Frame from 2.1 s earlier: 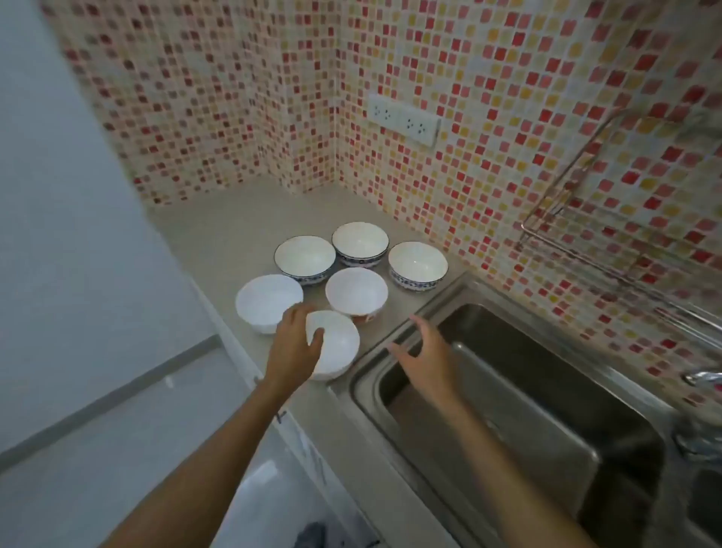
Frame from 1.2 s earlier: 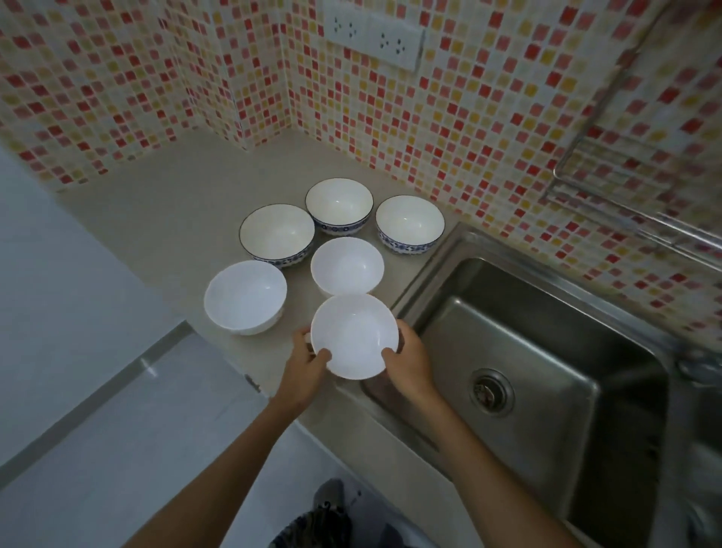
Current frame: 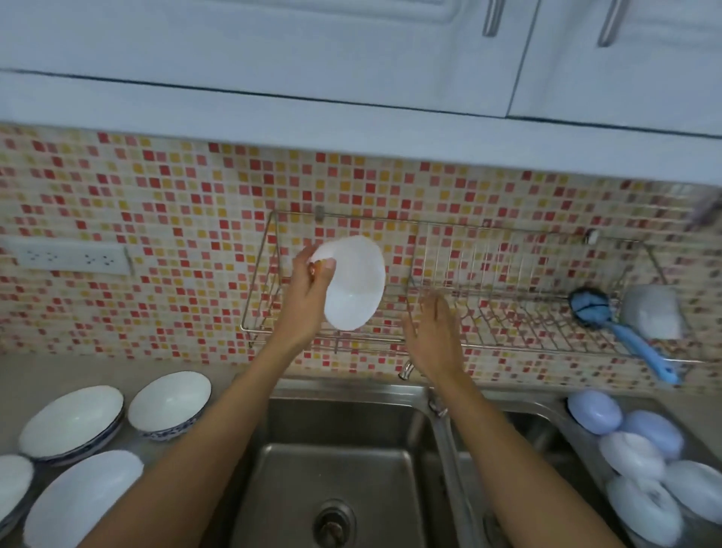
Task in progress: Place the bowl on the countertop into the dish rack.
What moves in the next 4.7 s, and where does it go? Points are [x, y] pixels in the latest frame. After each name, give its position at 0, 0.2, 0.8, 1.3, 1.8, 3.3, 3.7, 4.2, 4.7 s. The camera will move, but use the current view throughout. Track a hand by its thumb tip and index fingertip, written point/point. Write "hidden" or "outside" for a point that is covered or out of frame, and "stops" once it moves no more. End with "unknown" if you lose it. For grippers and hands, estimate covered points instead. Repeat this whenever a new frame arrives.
white bowl with bear print: [350, 282] [370, 272] [379, 300] [377, 304] [385, 302] hidden hidden [385, 303] [385, 303]
white bowl with green print: [79, 499] [79, 499] [79, 499] [79, 499] [79, 499] [79, 499] [96, 500] [190, 446] [255, 345]
left hand: [330, 260]/[321, 242] [379, 278]/[361, 247] [384, 329]/[389, 285] [373, 307]/[371, 283] [381, 314]/[367, 284] [48, 527]/[15, 514] [63, 529]/[46, 520] [146, 433]/[166, 431] [196, 320]/[229, 323]
right hand: [404, 313]/[428, 292] [409, 318]/[427, 300] [409, 326]/[428, 313] [413, 324]/[424, 314] [411, 324]/[416, 323] [104, 509]/[144, 465] [123, 513]/[150, 468] [208, 466]/[224, 424] [322, 340]/[338, 318]

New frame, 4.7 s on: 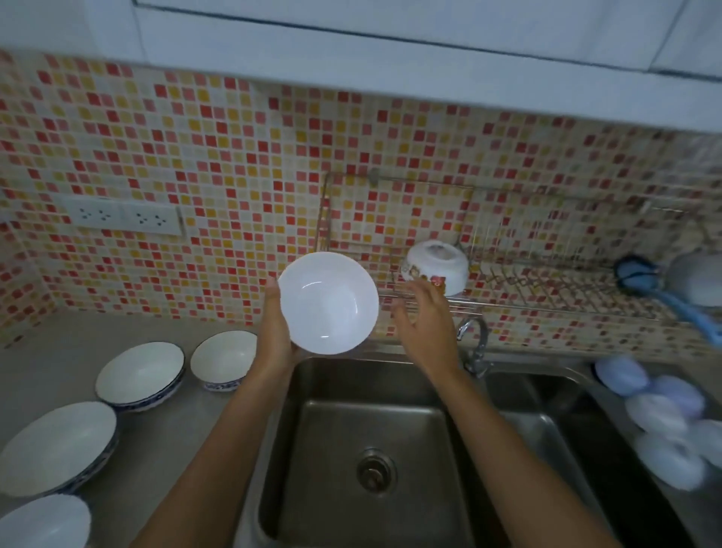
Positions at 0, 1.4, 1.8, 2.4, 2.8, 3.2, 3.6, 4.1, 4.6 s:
white bowl with green print: [327, 303] [374, 268] [375, 270] [362, 260] stops
white bowl with bear print: [45, 525] [45, 525] [45, 525] [45, 525] [45, 525] [45, 525] [45, 525] outside [191, 484]
left hand: [286, 276]/[304, 281] [395, 292]/[395, 257] [384, 277]/[381, 264] [398, 278]/[379, 251] [398, 284]/[376, 261] [349, 354]/[329, 318] [69, 489]/[21, 473] outside [120, 514]/[119, 500]
right hand: [397, 299]/[408, 279] [422, 308]/[426, 287] [424, 305]/[427, 286] [424, 305]/[427, 287] [422, 310]/[427, 285] [358, 382]/[365, 348] [171, 517]/[175, 472] outside/[86, 503] [211, 493]/[212, 462]

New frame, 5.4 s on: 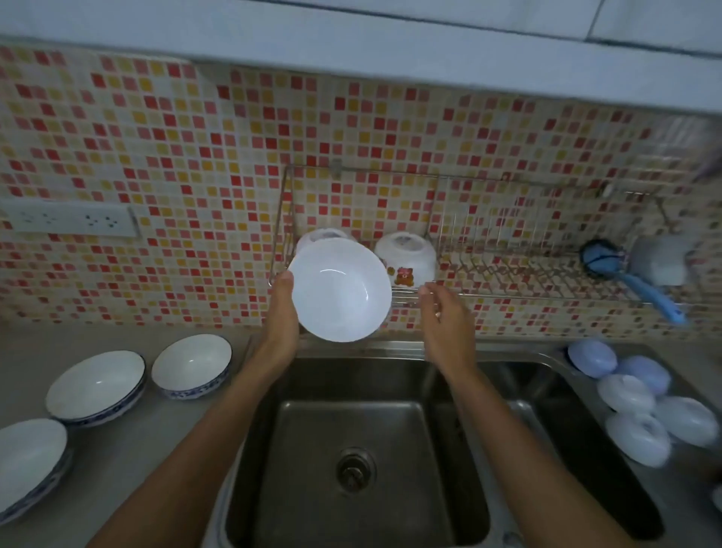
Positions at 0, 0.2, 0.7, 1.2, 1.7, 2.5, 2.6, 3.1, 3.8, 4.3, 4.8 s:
white bowl with bear print: [340, 289] [361, 242] [403, 232] [397, 255] stops
blue floral bowl with dark rim: [27, 467] [27, 467] [27, 467] [27, 467] [27, 467] [27, 467] [27, 467] [27, 467] [18, 469] [112, 456] [251, 340]
left hand: [288, 267]/[299, 270] [341, 221]/[335, 205] [416, 257]/[409, 203] [403, 280]/[414, 232] [418, 263]/[412, 231] [377, 292]/[372, 266] [353, 310]/[351, 280] [81, 436]/[45, 414] outside [61, 471]/[43, 478] [184, 329]/[200, 321]
right hand: [423, 289]/[420, 285] [425, 275]/[451, 257] [434, 275]/[454, 262] [433, 280]/[454, 268] [434, 279]/[455, 267] [427, 291]/[443, 274] [402, 308]/[423, 282] [164, 440]/[177, 393] [34, 480]/[56, 462] [132, 470]/[146, 445] [298, 329]/[296, 331]

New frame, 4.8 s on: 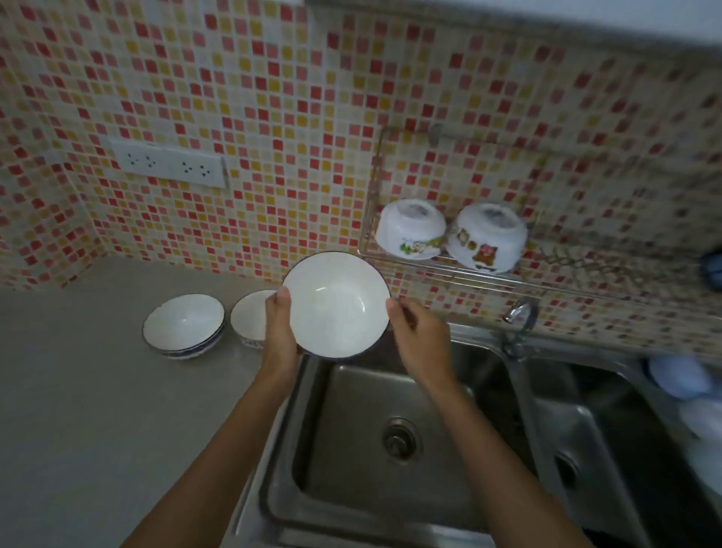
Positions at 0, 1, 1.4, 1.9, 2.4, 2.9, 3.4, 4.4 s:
blue floral bowl with dark rim: [336, 305] [451, 173] [432, 187] [410, 217] [406, 223] [411, 230] stops
left hand: [282, 287]/[292, 280] [469, 136]/[452, 117] [472, 208]/[461, 173] [439, 248]/[443, 212] [432, 260]/[445, 205] [437, 269]/[446, 213] [441, 228]/[431, 204] [258, 340]/[247, 332]
right hand: [390, 303]/[384, 304] [476, 278]/[479, 265] [476, 277]/[478, 265] [476, 278]/[479, 265] [478, 276]/[479, 266] [478, 277]/[480, 266] [475, 274]/[482, 261] [339, 346]/[353, 319]

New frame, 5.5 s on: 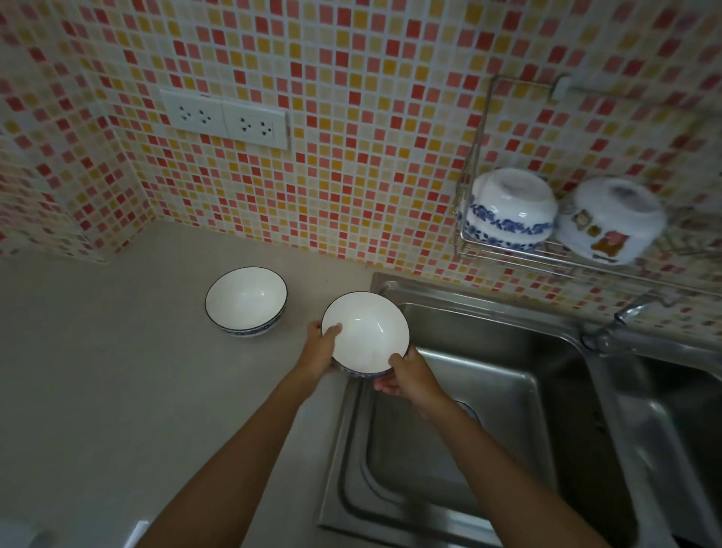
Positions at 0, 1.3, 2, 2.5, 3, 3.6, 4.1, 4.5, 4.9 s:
blue floral bowl with dark rim: [365, 333] [694, 142] [630, 197] [636, 214] [627, 221] [622, 227] [614, 226] stops
left hand: [340, 324]/[331, 323] outside/[690, 58] [652, 230]/[669, 191] [660, 247]/[674, 173] [606, 260]/[649, 194] [615, 246]/[647, 204] [612, 257]/[605, 231] [535, 288]/[569, 247] [455, 305]/[443, 264]
right hand: [393, 360]/[389, 346] [654, 268]/[688, 239] [665, 265]/[688, 241] [655, 267]/[696, 239] [651, 272]/[696, 238] [642, 272]/[687, 235] [662, 300]/[668, 270] [635, 309]/[683, 276] [479, 342]/[503, 302]

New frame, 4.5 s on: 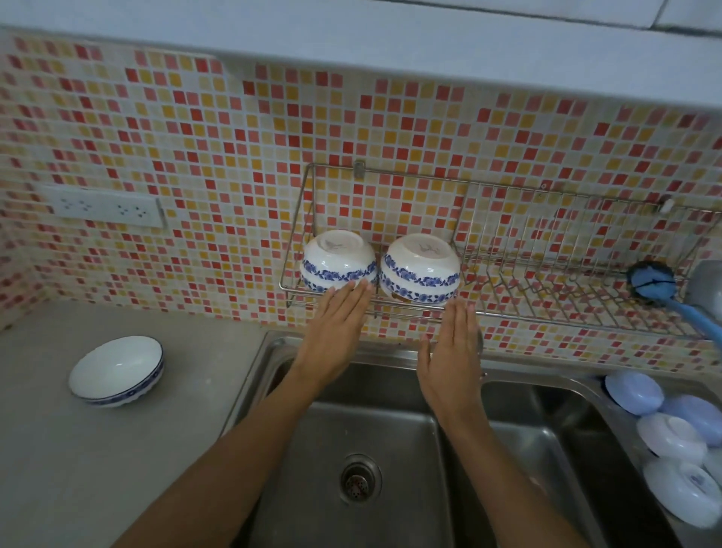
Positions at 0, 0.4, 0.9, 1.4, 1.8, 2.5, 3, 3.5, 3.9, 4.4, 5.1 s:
blue floral bowl with dark rim: [116, 371] [116, 371] [116, 371] [120, 370] [141, 375] [245, 361] [308, 303] [360, 194] [352, 220] [338, 247] [338, 254]
left hand: [351, 325]/[367, 287] [272, 347]/[270, 312] [67, 376]/[49, 366] [76, 390]/[83, 383] [99, 363]/[106, 374] [189, 339]/[216, 334] [252, 273]/[281, 269] [355, 157]/[345, 130] [379, 248]/[378, 210] [362, 277]/[366, 241] [360, 284]/[366, 245]
right hand: [427, 333]/[455, 302] [315, 381]/[334, 341] [148, 383]/[177, 355] [130, 383]/[142, 385] [160, 398]/[154, 400] [290, 343]/[293, 351] [382, 307]/[424, 277] [380, 308]/[423, 275] [381, 311]/[423, 275] stops

